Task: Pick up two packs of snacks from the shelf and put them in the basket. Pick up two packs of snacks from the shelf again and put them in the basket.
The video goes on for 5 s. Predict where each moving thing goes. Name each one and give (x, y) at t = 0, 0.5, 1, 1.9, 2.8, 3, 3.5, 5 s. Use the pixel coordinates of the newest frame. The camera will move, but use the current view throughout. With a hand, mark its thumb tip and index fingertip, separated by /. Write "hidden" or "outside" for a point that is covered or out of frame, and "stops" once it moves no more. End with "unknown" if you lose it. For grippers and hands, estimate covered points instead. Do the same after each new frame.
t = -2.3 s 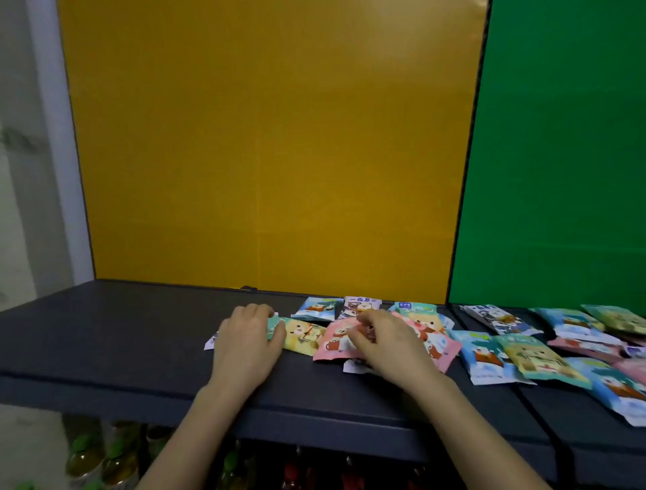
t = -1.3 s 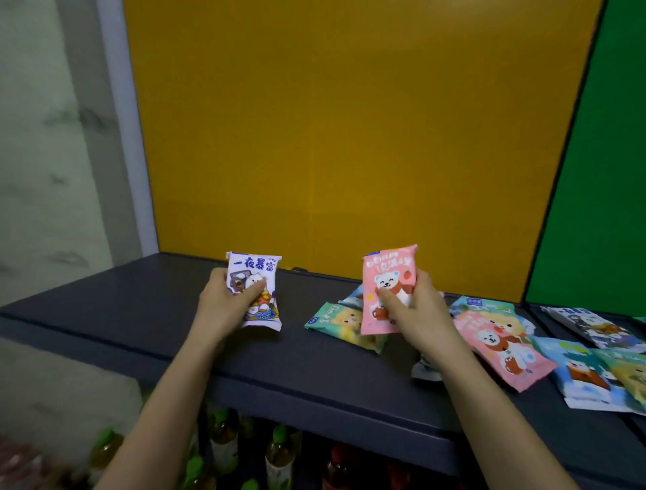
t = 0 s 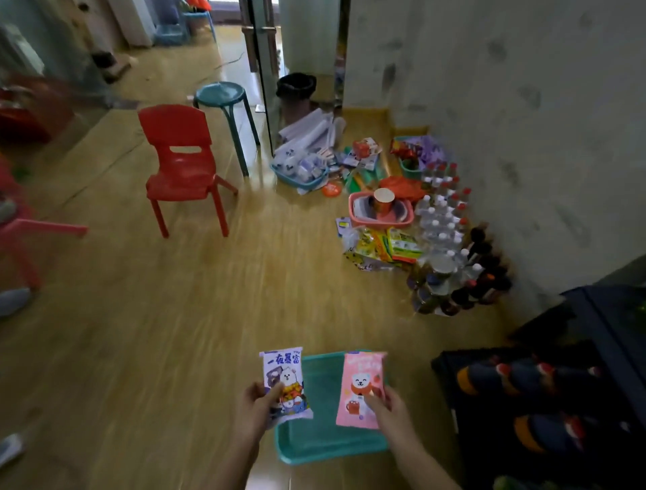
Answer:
purple and white snack pack: (286, 385) (300, 395) (300, 392) (304, 403) stops
pink bear snack pack: (361, 389) (331, 394) (319, 387) (327, 397) stops
left hand: (281, 389)/(279, 396) (297, 393)/(297, 397) (293, 398)/(293, 392) (385, 208)/(373, 211) unknown
right hand: (361, 397)/(361, 392) (335, 398)/(334, 396) (326, 395)/(323, 391) (608, 265)/(591, 242) unknown

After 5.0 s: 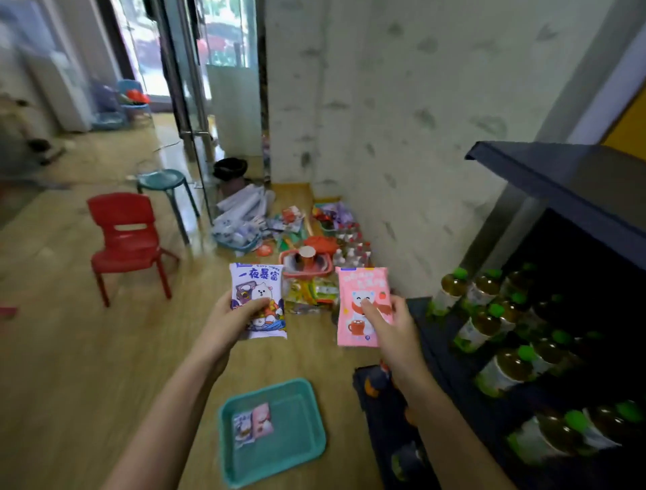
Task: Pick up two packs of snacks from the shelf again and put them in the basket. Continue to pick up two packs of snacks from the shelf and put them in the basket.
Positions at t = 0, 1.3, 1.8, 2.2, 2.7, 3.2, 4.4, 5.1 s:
purple and white snack pack: (258, 300) (241, 424) (241, 423) stops
pink bear snack pack: (363, 306) (256, 417) stops
green and yellow bear snack pack: hidden hidden hidden hidden hidden hidden outside (612, 237)
left hand: (267, 301)/(271, 293) (241, 423)/(235, 424) (236, 416)/(233, 412) (234, 338)/(233, 340) (317, 271)/(311, 273) outside outside (595, 221)/(588, 218)
right hand: (361, 301)/(369, 300) (265, 418)/(265, 416) (268, 411)/(271, 404) (310, 340)/(312, 332) (438, 332)/(442, 320) outside unknown

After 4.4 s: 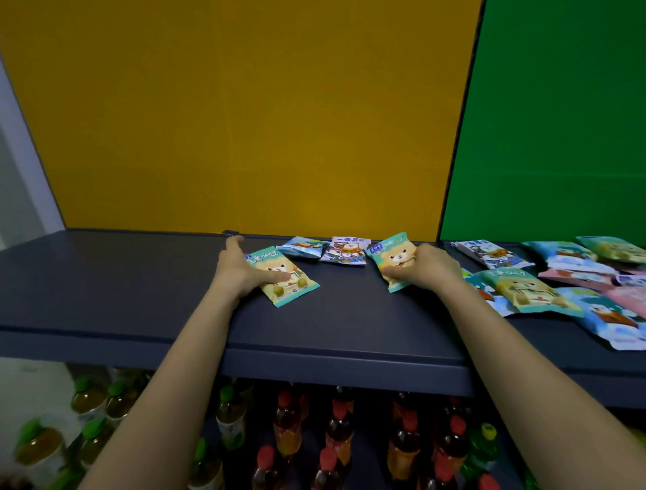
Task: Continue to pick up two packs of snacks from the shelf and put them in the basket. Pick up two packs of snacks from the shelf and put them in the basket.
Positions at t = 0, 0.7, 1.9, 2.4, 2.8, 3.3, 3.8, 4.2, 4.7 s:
green and yellow bear snack pack: (281, 275) outside outside outside outside outside stops
green and yellow bear snack pack: (396, 261) (170, 313) outside outside outside outside stops
left hand: (288, 272)/(244, 238) outside outside outside outside unknown
right hand: (382, 266)/(414, 260) (177, 301)/(191, 302) outside outside outside outside outside outside outside

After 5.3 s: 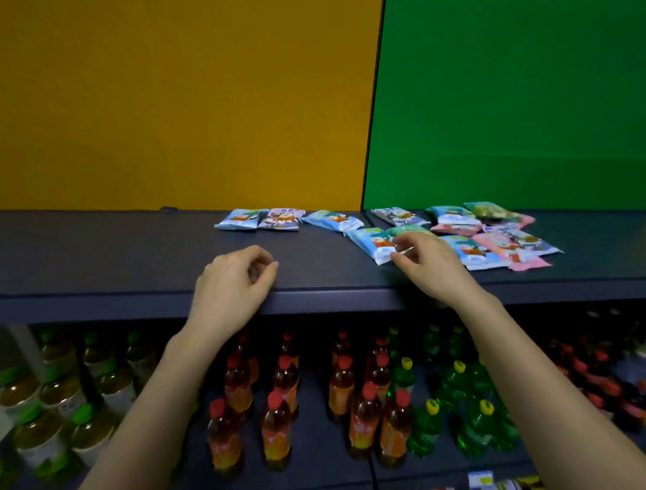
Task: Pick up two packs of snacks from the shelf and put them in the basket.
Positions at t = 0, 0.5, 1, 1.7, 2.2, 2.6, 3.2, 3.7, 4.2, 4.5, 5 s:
light blue snack pack: (332, 220) (332, 220) (341, 219) (296, 190) outside hidden outside outside outside outside outside
light blue snack pack: (376, 243) (371, 244) (402, 217) (366, 213) outside outside outside outside outside outside outside
left hand: (275, 260)/(273, 262) (333, 229)/(320, 225) (351, 215)/(317, 210) (294, 195)/(291, 193) outside unknown
right hand: (391, 253)/(392, 243) (351, 243)/(381, 240) (392, 199)/(396, 211) (365, 195)/(370, 196) outside outside outside outside outside outside outside

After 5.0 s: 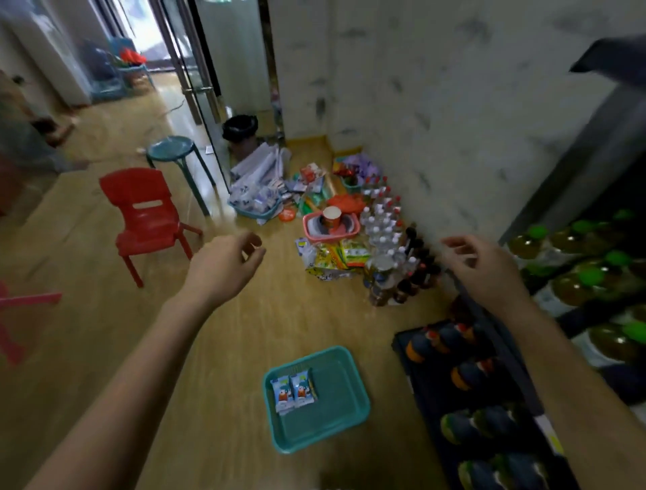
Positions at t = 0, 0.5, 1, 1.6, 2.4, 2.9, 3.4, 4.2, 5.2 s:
light blue snack pack: hidden hidden hidden hidden hidden hidden hidden (216, 370) (281, 390)
green and yellow bear snack pack: hidden hidden hidden hidden hidden hidden hidden (307, 355) (302, 385)
left hand: (266, 243)/(262, 239) (515, 268)/(494, 256) unknown
right hand: (447, 252)/(444, 243) outside unknown

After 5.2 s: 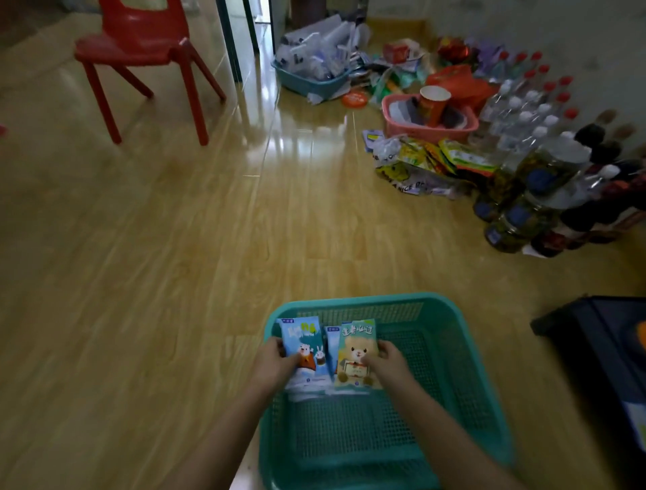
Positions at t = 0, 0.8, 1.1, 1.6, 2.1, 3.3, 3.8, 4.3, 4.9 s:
left hand: (302, 356)/(293, 351) (261, 218)/(264, 226) unknown
right hand: (366, 360)/(370, 346) (483, 245)/(476, 226) unknown

